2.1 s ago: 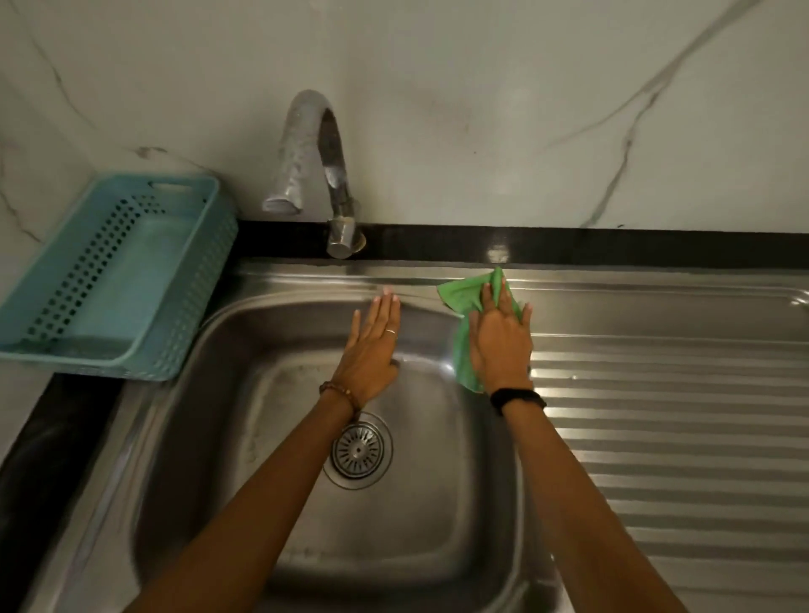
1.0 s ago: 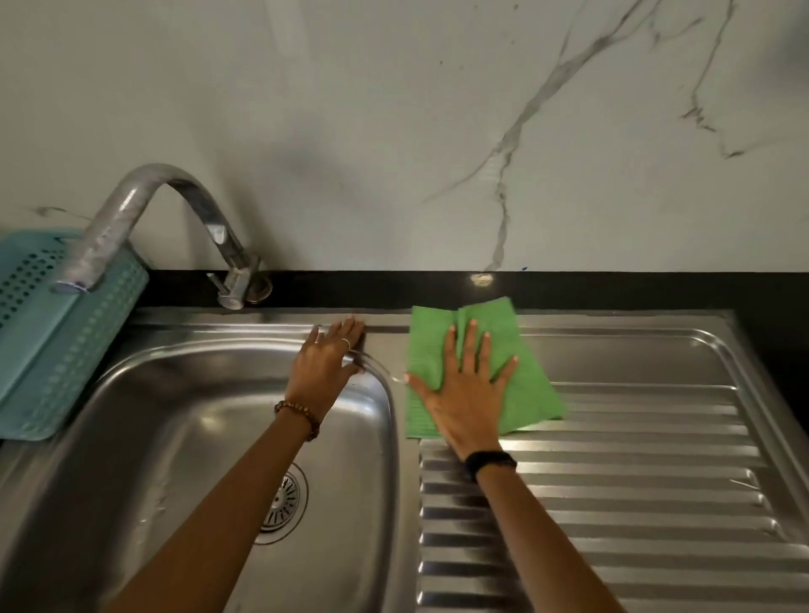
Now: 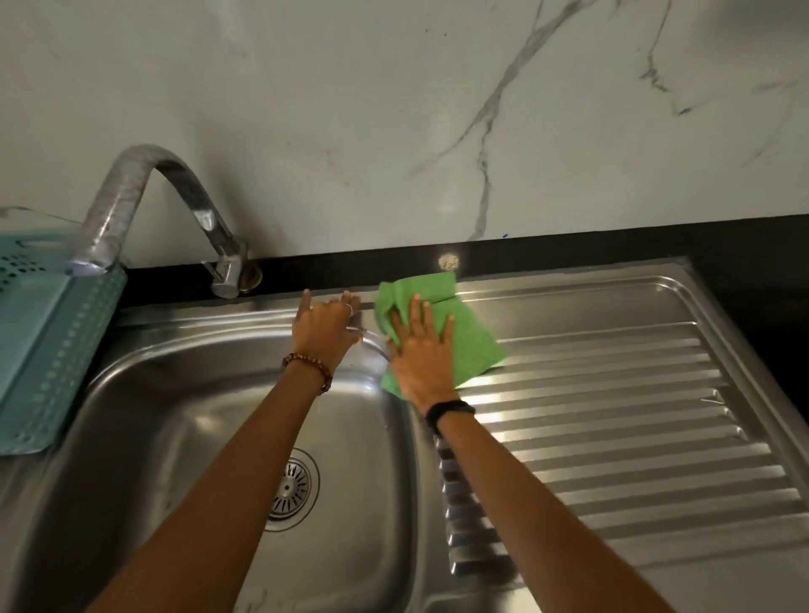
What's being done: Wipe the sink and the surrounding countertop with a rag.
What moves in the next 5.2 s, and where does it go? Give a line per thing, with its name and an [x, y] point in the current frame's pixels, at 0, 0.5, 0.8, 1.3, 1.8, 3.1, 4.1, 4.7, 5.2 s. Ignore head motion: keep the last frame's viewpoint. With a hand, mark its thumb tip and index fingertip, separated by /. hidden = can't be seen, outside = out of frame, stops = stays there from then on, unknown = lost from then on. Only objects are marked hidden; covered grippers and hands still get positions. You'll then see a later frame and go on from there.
green rag: [436, 334] [578, 316] [656, 310] [676, 303] [716, 366] [588, 368] [671, 381] [729, 416] [651, 386]
left hand: [361, 328]/[353, 289] [509, 359]/[475, 300] [593, 388]/[518, 317] [664, 393]/[599, 313] [662, 415]/[604, 326] [498, 440]/[427, 397] [680, 464]/[618, 382] [691, 480]/[639, 395] [540, 486]/[460, 415]
right hand: [387, 339]/[392, 305] [551, 321]/[541, 290] [625, 312]/[624, 282] [661, 310]/[663, 278] [694, 371]/[699, 336] [562, 364]/[558, 335] [649, 381]/[635, 350] [704, 417]/[708, 379] [620, 378]/[621, 351]

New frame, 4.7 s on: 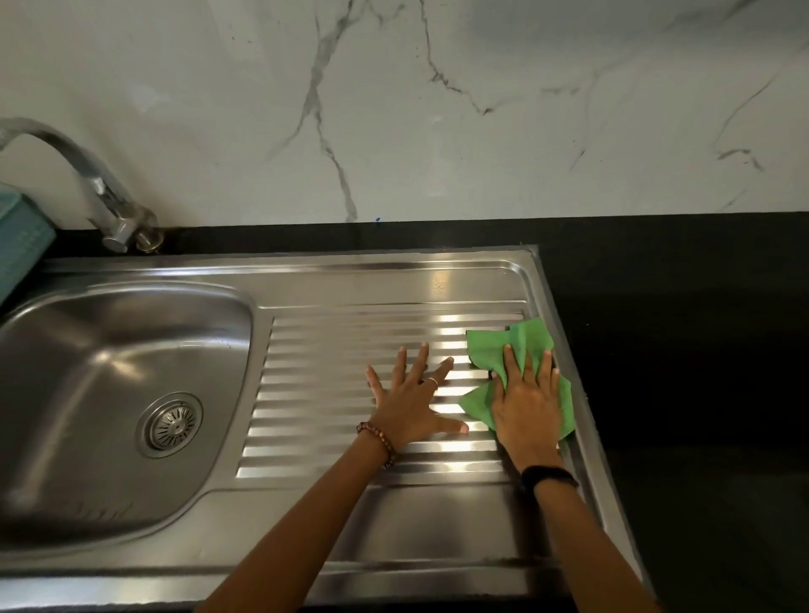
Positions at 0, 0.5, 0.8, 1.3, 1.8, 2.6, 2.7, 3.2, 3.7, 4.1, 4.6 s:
green rag: [517, 377] [459, 348] [293, 345] [345, 364] [526, 373] [440, 378] [374, 368] [287, 388] [518, 382] [521, 399] [285, 376]
left hand: [468, 426]/[450, 356] [332, 418]/[284, 357] [284, 430]/[245, 379] [341, 446]/[298, 379] [458, 469]/[432, 391] [309, 453]/[259, 394] [291, 458]/[244, 401] [299, 462]/[253, 404] [442, 473]/[421, 407] [356, 462]/[323, 404] [288, 479]/[229, 428]
right hand: [493, 375]/[509, 345] [428, 338]/[445, 318] [261, 350]/[269, 326] [325, 366]/[326, 337] [507, 369]/[524, 341] [404, 368]/[413, 347] [338, 370]/[347, 346] [257, 399]/[254, 375] [498, 377]/[502, 350] [489, 395]/[505, 366] [246, 399]/[252, 368]

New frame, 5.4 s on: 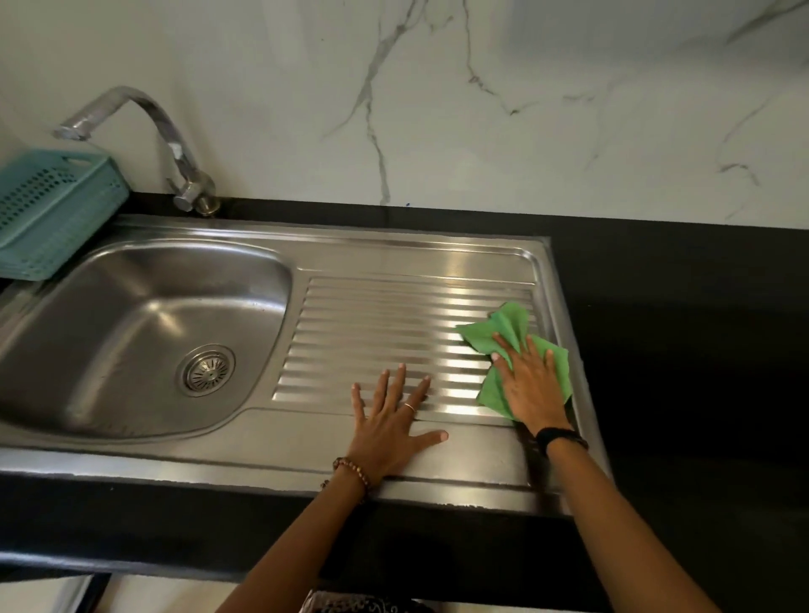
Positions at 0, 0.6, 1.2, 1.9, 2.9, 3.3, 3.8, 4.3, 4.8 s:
green rag: [513, 358] [441, 363] [318, 365] [531, 400] [383, 387] [529, 407] [376, 381] [314, 398] [533, 415]
left hand: [444, 432]/[423, 371] [348, 424]/[300, 365] [322, 436]/[274, 385] [424, 460]/[390, 384] [393, 456]/[354, 389] [456, 465]/[441, 401] [318, 448]/[264, 389] [314, 450]/[280, 399] [466, 481]/[463, 426]
right hand: [496, 357]/[496, 332] [406, 368]/[418, 340] [292, 395]/[291, 360] [506, 400]/[519, 369] [360, 400]/[353, 369] [505, 408]/[506, 376] [342, 404]/[346, 371] [291, 431]/[286, 396] [516, 433]/[522, 392]

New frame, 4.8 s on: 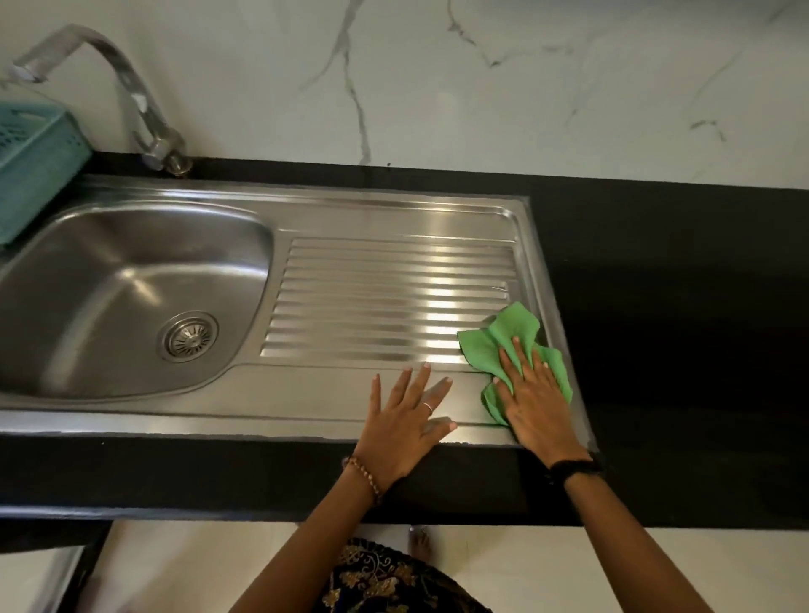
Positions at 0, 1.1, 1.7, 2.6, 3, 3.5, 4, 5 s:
green rag: [513, 360] [538, 384] [319, 386] [256, 371] [347, 409] [157, 407] [258, 409] [35, 419]
left hand: [451, 421]/[448, 372] [415, 428]/[414, 373] [243, 415]/[241, 336] [212, 419]/[201, 362] [198, 414]/[189, 362] [90, 417]/[94, 384] [87, 414]/[97, 391] outside
right hand: [498, 377]/[503, 340] [514, 400]/[531, 367] [303, 406]/[306, 373] [246, 397]/[239, 359] [349, 434]/[326, 403] [148, 425]/[121, 400] [264, 430]/[230, 414] [43, 428]/[23, 407]

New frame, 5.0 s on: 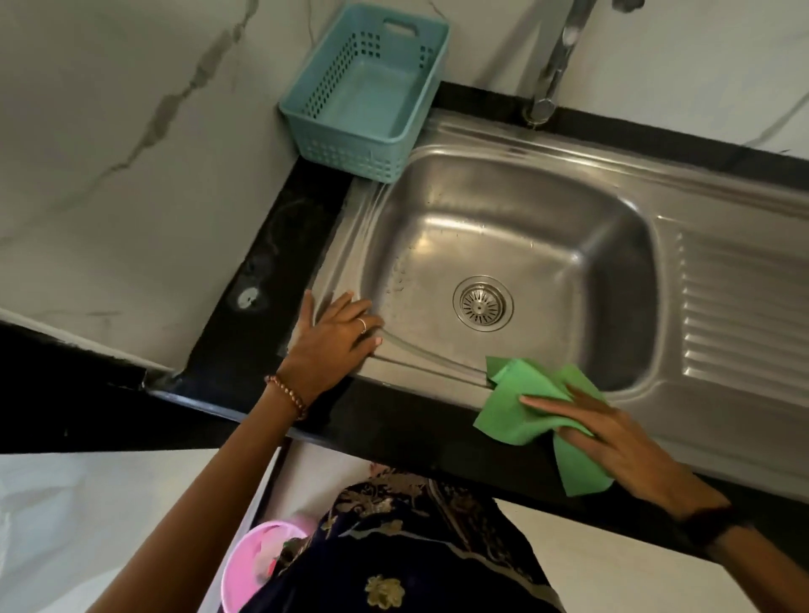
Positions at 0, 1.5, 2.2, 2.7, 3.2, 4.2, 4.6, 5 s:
green rag: [544, 415] [382, 199] [396, 199] [479, 138] [494, 134] [641, 297] [553, 374] [395, 330]
left hand: [376, 333]/[384, 313] [383, 169]/[391, 131] [394, 137]/[388, 118] [390, 159]/[390, 140] [478, 197]/[479, 136] [477, 369]/[491, 342] [447, 355]/[458, 341] [362, 298]/[369, 274]
right hand: [555, 427]/[523, 397] [346, 234]/[343, 233] [387, 205]/[375, 181] [493, 176]/[481, 136] [495, 172]/[484, 140] [635, 336]/[627, 318] [562, 375]/[548, 361] [391, 332]/[387, 328]

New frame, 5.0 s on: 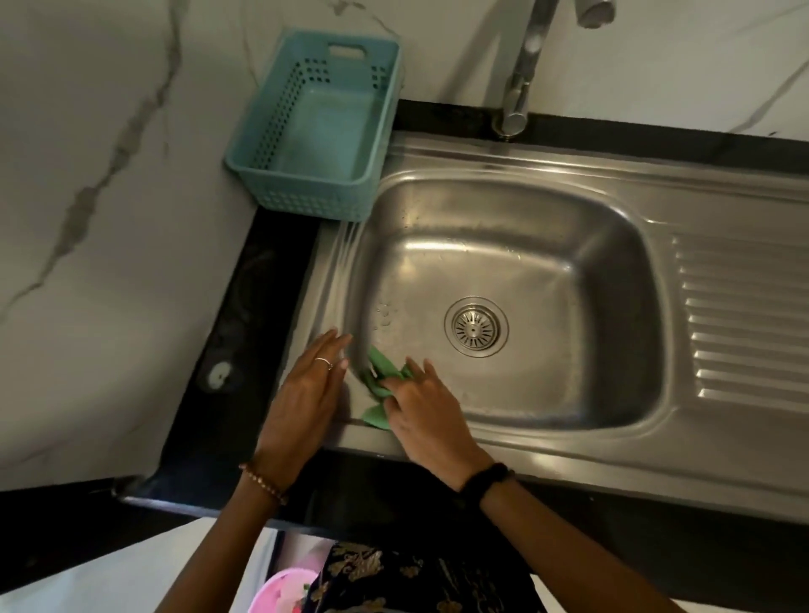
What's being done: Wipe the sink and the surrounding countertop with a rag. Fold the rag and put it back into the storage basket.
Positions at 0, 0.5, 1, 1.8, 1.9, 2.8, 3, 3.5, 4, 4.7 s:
green rag: [384, 387] [435, 282] [571, 296] [515, 279] [518, 301] [506, 297] [521, 306] [480, 294] [442, 197] [340, 124]
left hand: [344, 362]/[349, 332] [350, 310]/[375, 299] [485, 258]/[515, 269] [534, 297]/[521, 254] [506, 274]/[511, 250] [432, 294]/[438, 294] [447, 256]/[469, 270] [437, 230]/[490, 227] [410, 161]/[413, 134] [334, 108]/[331, 85]
right hand: [380, 392]/[376, 384] [473, 274]/[442, 265] [664, 260]/[628, 251] [534, 243]/[508, 237] [523, 262]/[506, 248] [580, 243]/[572, 214] [583, 253]/[568, 216] [524, 262]/[523, 235] [489, 240]/[495, 162] [332, 134]/[335, 134]

